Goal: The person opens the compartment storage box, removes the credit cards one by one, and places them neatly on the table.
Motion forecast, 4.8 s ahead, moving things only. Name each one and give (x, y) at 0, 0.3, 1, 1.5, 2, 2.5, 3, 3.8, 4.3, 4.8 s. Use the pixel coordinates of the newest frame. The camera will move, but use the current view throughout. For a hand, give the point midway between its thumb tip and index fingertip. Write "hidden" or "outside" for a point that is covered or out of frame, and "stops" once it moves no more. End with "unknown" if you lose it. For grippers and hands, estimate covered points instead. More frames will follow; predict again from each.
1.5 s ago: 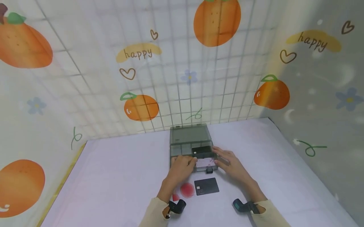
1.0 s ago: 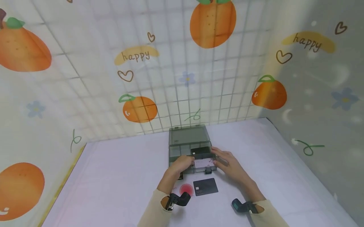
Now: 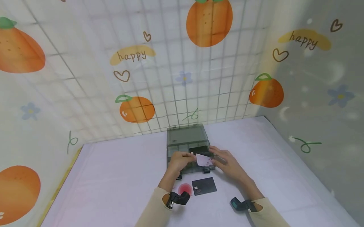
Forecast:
pale pink floral card: (204, 160) (204, 160) (197, 158) (184, 173) (178, 192) (180, 201) (182, 209) stops
left hand: (194, 157) (196, 158) (185, 158) (171, 174) (166, 192) (167, 201) (171, 210) (170, 212) (170, 196) (173, 162)

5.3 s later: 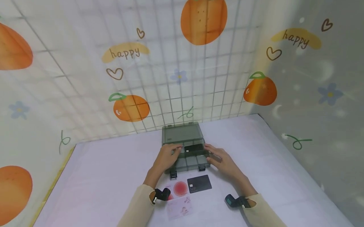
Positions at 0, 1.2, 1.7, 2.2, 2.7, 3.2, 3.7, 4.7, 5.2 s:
black chip card: (194, 149) (196, 149) (195, 148) (196, 147) (197, 145) (196, 142) (191, 143) (192, 152) (192, 160)
left hand: (181, 147) (185, 144) (187, 145) (185, 142) (189, 144) (187, 141) (182, 143) (181, 153) (180, 160)

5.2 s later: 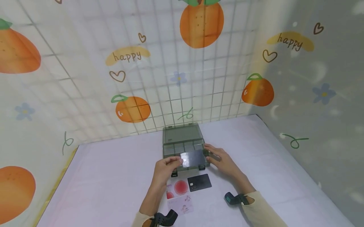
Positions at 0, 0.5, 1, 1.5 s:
black chip card: (192, 158) (193, 166) (195, 174) (200, 187)
left hand: (180, 159) (180, 167) (183, 176) (188, 186)

